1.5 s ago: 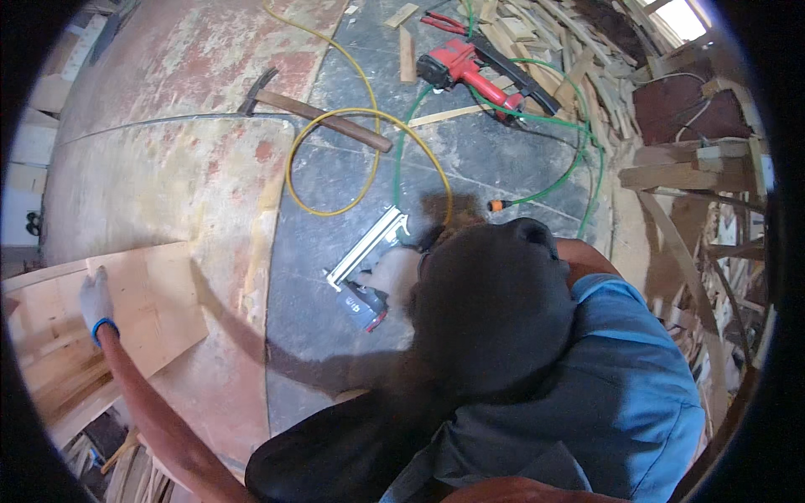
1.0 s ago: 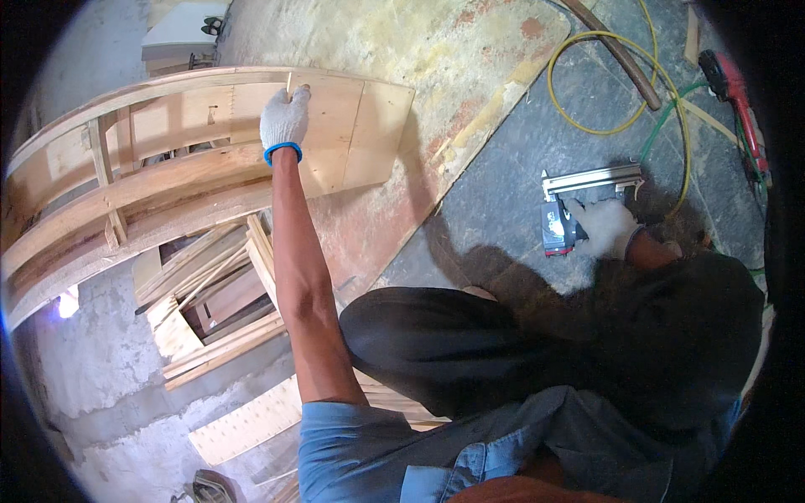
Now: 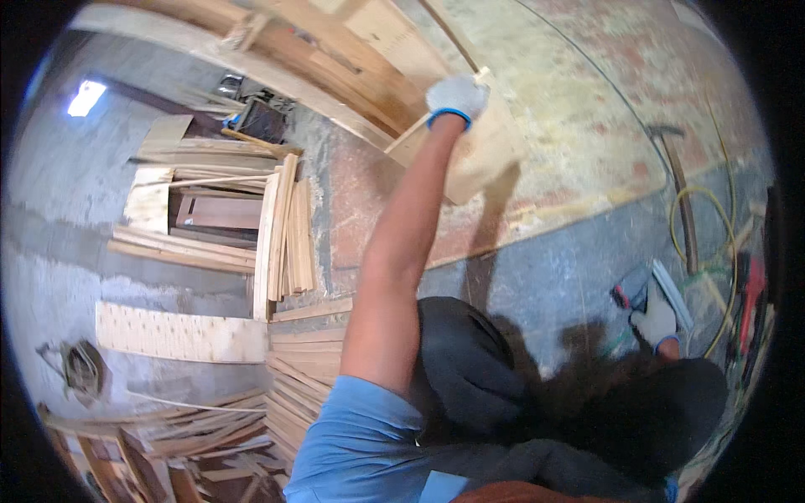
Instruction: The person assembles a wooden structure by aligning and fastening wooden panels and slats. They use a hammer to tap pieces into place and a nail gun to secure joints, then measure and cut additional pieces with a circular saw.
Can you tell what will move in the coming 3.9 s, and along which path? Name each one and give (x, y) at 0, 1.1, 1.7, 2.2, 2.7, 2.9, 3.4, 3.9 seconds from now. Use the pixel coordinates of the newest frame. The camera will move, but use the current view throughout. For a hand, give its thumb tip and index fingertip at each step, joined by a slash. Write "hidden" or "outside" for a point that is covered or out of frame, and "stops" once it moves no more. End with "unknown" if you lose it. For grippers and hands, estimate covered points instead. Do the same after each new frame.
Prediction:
silver and blue nail gun: (650, 290) (675, 318) stops
left hand: (486, 87)/(467, 90) (482, 89)/(477, 88) (475, 95)/(472, 93) (465, 94)/(455, 96) (460, 95)/(447, 92) (464, 94)/(449, 91) (459, 93)/(444, 90) (456, 95)/(442, 90)
right hand: (637, 314)/(653, 277) (491, 120)/(498, 111) (338, 392)/(343, 373) (327, 365)/(342, 350) (316, 373)/(331, 355) (315, 371)/(332, 355) (310, 362)/(323, 347) (326, 351)/(323, 337)

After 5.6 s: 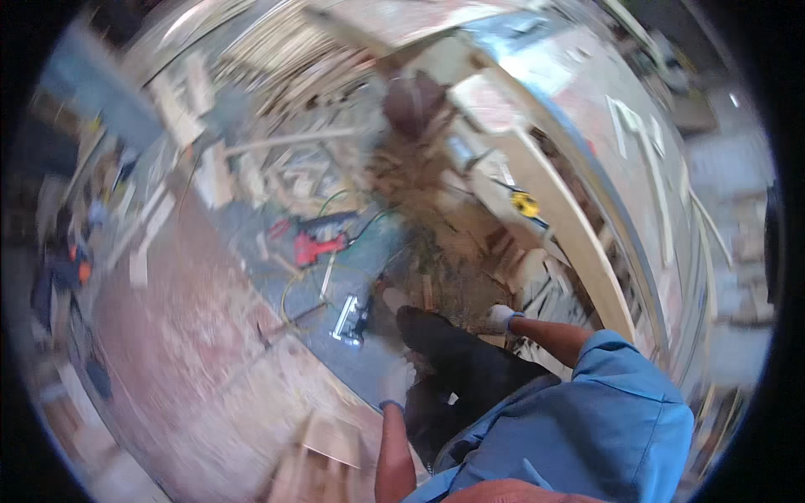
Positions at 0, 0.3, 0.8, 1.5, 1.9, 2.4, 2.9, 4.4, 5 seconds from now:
wide tan plywood panel: hidden outside outside outside outside outside outside (469, 50) (467, 45)
left hand: (407, 363)/(410, 359) (376, 370)/(380, 367) (358, 394)/(361, 394) (335, 313)/(340, 316) (394, 93)/(388, 93) outside outside (441, 44)/(440, 48) (441, 42)/(441, 48)
right hand: (487, 328)/(495, 324) (486, 342)/(491, 346) (487, 367)/(490, 370) (576, 131)/(574, 138) (606, 167)/(605, 179) (611, 181)/(610, 194) (470, 10)/(474, 12) (471, 16)/(479, 32) (460, 11)/(461, 26)

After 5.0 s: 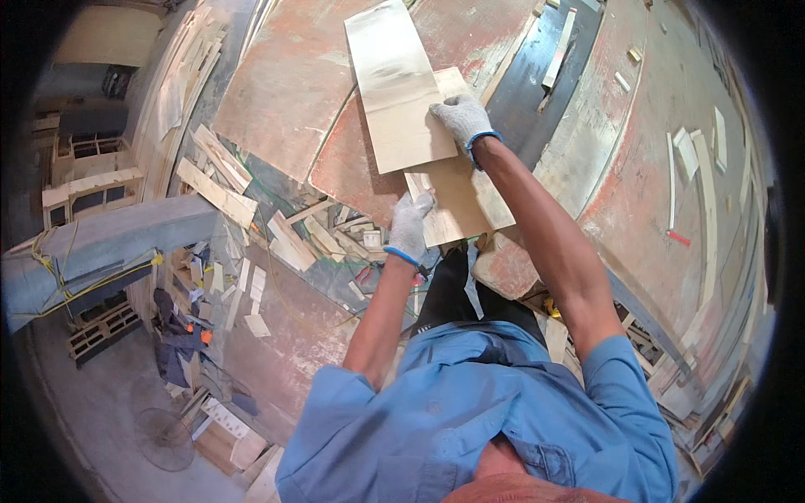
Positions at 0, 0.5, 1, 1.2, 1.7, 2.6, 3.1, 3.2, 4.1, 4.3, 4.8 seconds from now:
long pale plywood panel: (398, 86) (441, 142) (483, 166) (543, 174) (565, 177) (556, 184) (562, 180) (561, 179) (574, 187) (566, 181) (576, 181)
wide tan plywood panel: (459, 186) (423, 201) (512, 136) (569, 144) (592, 152) (605, 169) stops
left hand: (428, 194)/(431, 184) (418, 187)/(431, 182) (475, 203)/(490, 197) (543, 215)/(551, 215) (456, 137)/(444, 120) (600, 159)/(586, 148) (595, 155)/(582, 142) (593, 151)/(578, 141) (591, 147)/(573, 140) (594, 148)/(578, 143) (599, 141)/(576, 133)
right hand: (434, 105)/(443, 115) (495, 165)/(500, 162) (557, 224)/(566, 217) (591, 216)/(587, 214) (613, 224)/(617, 217) (613, 232)/(607, 232) (609, 226)/(602, 225) (610, 225)/(605, 219) (612, 227)/(611, 216) (619, 226)/(613, 216) (619, 225)/(611, 216)

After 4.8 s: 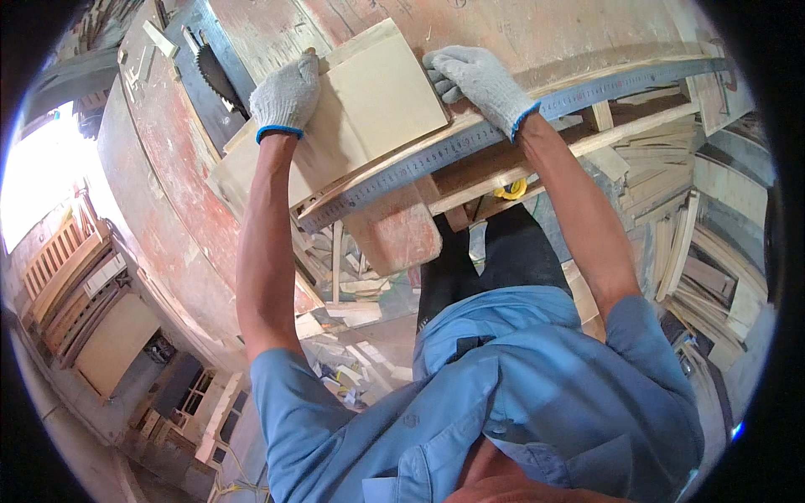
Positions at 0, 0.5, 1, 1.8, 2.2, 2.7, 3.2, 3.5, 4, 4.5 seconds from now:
long pale plywood panel: (335, 122) (348, 112) (315, 134) (321, 146) (341, 95) outside (508, 14) stops
wide tan plywood panel: (357, 44) (357, 44) (357, 44) (357, 44) (357, 44) (357, 44) (348, 106) (313, 103) (355, 116) (353, 117)
left hand: (311, 55)/(307, 71) (318, 96)/(306, 82) (255, 198)/(243, 194) (276, 212)/(262, 208) (249, 226)/(242, 210) (260, 186)/(253, 178) (260, 165)/(258, 160) (211, 205)/(236, 174) (254, 193)/(263, 180) (261, 189)/(265, 176)
right hand: (437, 62)/(427, 64) (456, 58)/(450, 56) (448, 58)/(447, 56) (431, 66)/(444, 63) (480, 13)/(480, 13) (542, 11)/(537, 15) (423, 72)/(433, 71) (421, 55)/(410, 46) (465, 74)/(448, 62) (456, 63)/(444, 61)

